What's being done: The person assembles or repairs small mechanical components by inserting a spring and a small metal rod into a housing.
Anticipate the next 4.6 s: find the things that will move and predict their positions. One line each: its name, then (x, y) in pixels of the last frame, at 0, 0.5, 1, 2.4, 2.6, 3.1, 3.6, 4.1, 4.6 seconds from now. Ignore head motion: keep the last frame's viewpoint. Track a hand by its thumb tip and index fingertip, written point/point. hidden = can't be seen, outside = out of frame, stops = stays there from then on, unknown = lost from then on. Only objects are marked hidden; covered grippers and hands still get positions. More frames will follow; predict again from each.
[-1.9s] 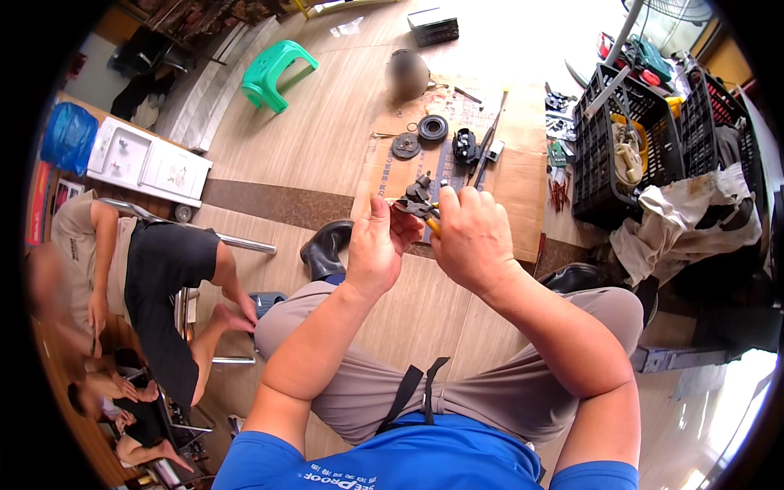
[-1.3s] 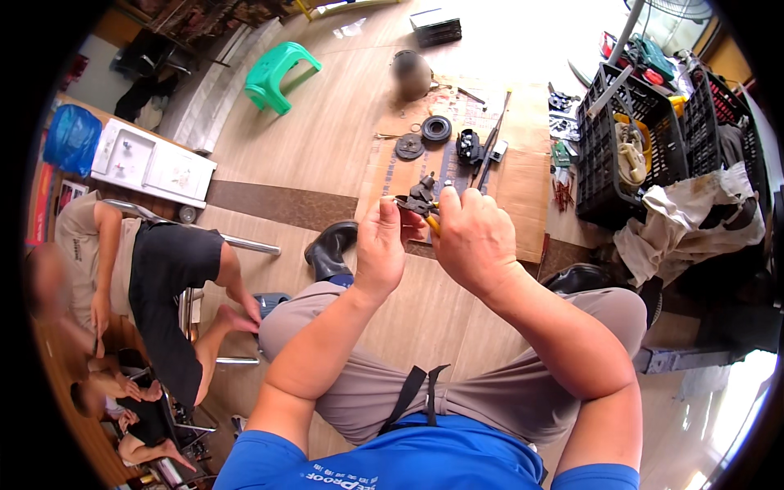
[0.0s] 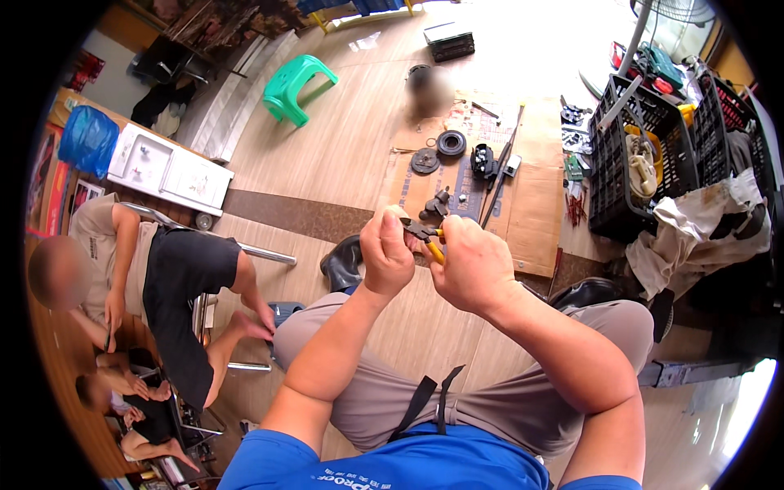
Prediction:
yellow-handled cutting pliers: (430, 241) (439, 232) (407, 239) (439, 231) (438, 234) (432, 229) (424, 226) (521, 254) (516, 257)
small copper wire coil: (403, 222) (397, 221) (413, 228) (438, 238) (440, 241) (441, 234) (444, 224) (422, 217) (434, 214)
left hand: (388, 212)/(407, 230) (381, 222)/(415, 225) (432, 234)/(413, 222) (442, 249)/(442, 222) (443, 252)/(444, 223) (441, 244)/(441, 224) (439, 229)/(445, 225) (408, 217)/(417, 214) (422, 215)/(426, 212)
right hand: (435, 254)/(449, 239) (442, 246)/(454, 231) (469, 246)/(470, 212) (450, 239)/(451, 243) (449, 242)/(451, 247) (447, 233)/(447, 240) (452, 216)/(447, 224) (522, 263)/(536, 260) (495, 212)/(501, 209)

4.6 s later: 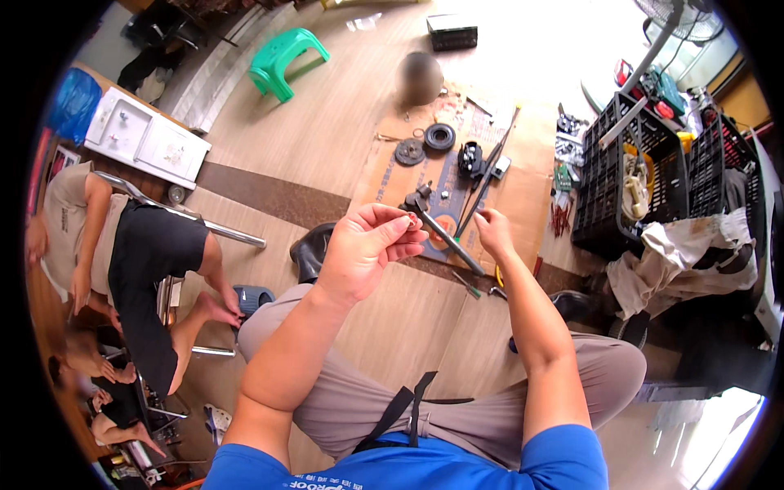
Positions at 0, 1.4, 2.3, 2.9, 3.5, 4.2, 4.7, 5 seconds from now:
small copper wire coil: (413, 219) (404, 213) (404, 217) (404, 217) (405, 217) (396, 210) (401, 212) (398, 217)
right hand: (471, 214)/(478, 211) (413, 213)/(410, 219) (412, 211)/(409, 225) (413, 214)/(412, 227) (417, 220)/(420, 224) (417, 216)/(417, 218) (412, 221)/(410, 222) (412, 222)/(417, 228)

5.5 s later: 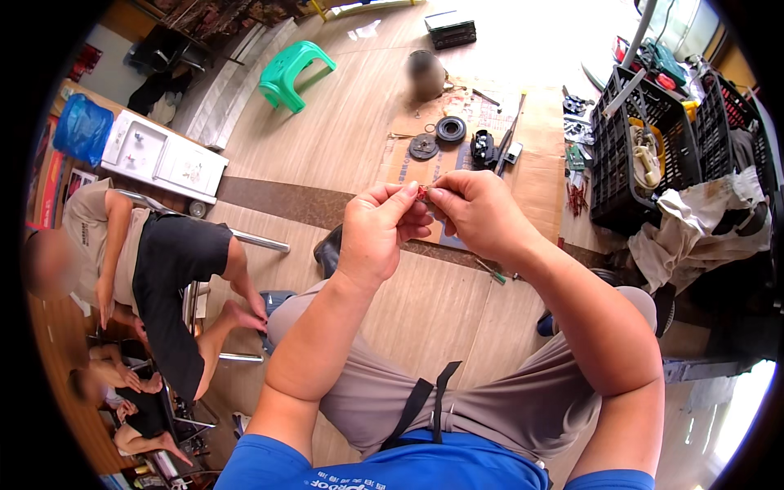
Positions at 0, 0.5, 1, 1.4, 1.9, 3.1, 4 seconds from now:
right hand: (432, 192)/(431, 201) (434, 190)/(433, 208) (438, 191)/(441, 191) (439, 200)/(445, 202) (445, 194)/(450, 195) (440, 203)/(444, 204) (434, 198)/(434, 202)

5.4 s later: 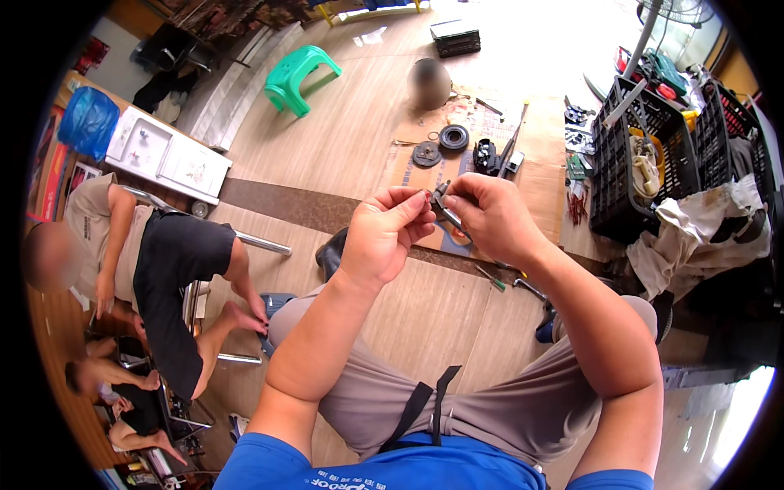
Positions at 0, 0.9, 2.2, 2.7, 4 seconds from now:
right hand: (448, 202)/(451, 204) (441, 213)/(447, 216) (455, 179)/(449, 187) (448, 221)/(452, 220) (442, 229)/(444, 227)

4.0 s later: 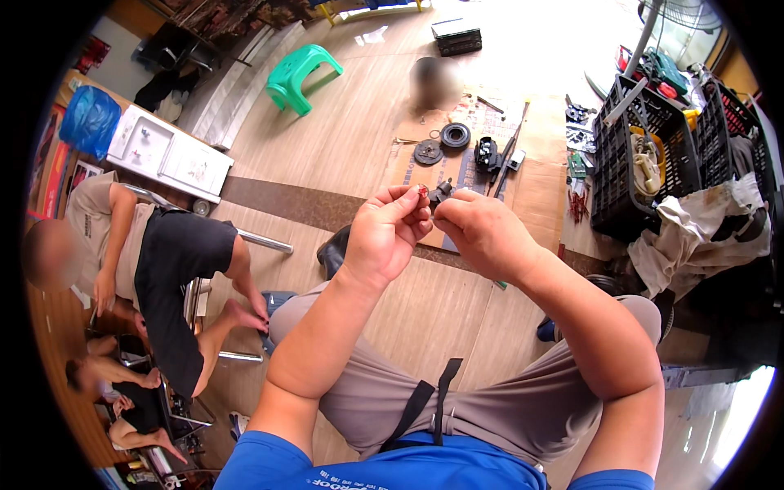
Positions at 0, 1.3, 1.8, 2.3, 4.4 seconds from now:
small copper wire coil: (423, 191) (452, 224) (421, 199) (432, 201) (454, 222)
left hand: (408, 191)/(415, 189) (445, 220)/(447, 220) (418, 197)/(416, 197) (427, 202)/(424, 198) (452, 221)/(454, 218)
right hand: (444, 225)/(447, 223) (469, 184)/(473, 184) (509, 185)/(508, 166) (450, 204)/(454, 200) (460, 193)/(465, 193)

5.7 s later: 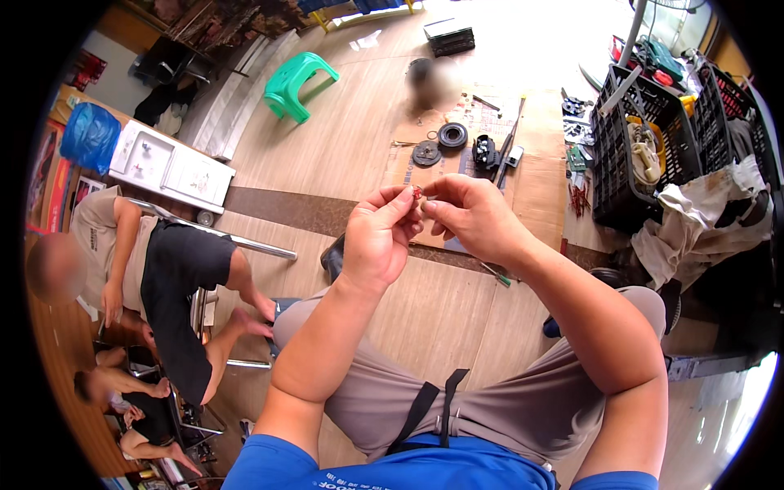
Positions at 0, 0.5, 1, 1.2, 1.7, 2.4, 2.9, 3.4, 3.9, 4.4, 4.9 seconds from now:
small copper wire coil: (418, 194) (419, 196) (425, 199) (442, 212) (442, 216) (432, 205) (404, 187) (418, 196) (420, 198) (434, 204) (438, 211)
left hand: (401, 193)/(407, 189) (403, 196)/(409, 192) (421, 200)/(422, 199) (437, 209)/(439, 210) (432, 212)/(437, 212) (418, 202)/(424, 202) (394, 188)/(398, 185) (408, 193)/(412, 192) (410, 195)/(414, 195) (430, 205)/(432, 207) (427, 208)/(432, 208)
right hand: (427, 206)/(422, 195) (427, 214)/(430, 213) (437, 206)/(443, 207) (447, 190)/(453, 190) (449, 193)/(452, 195) (450, 195)/(451, 203) (469, 206)/(465, 190) (429, 206)/(427, 204) (432, 214)/(441, 218) (443, 203)/(451, 203) (444, 192)/(449, 197)

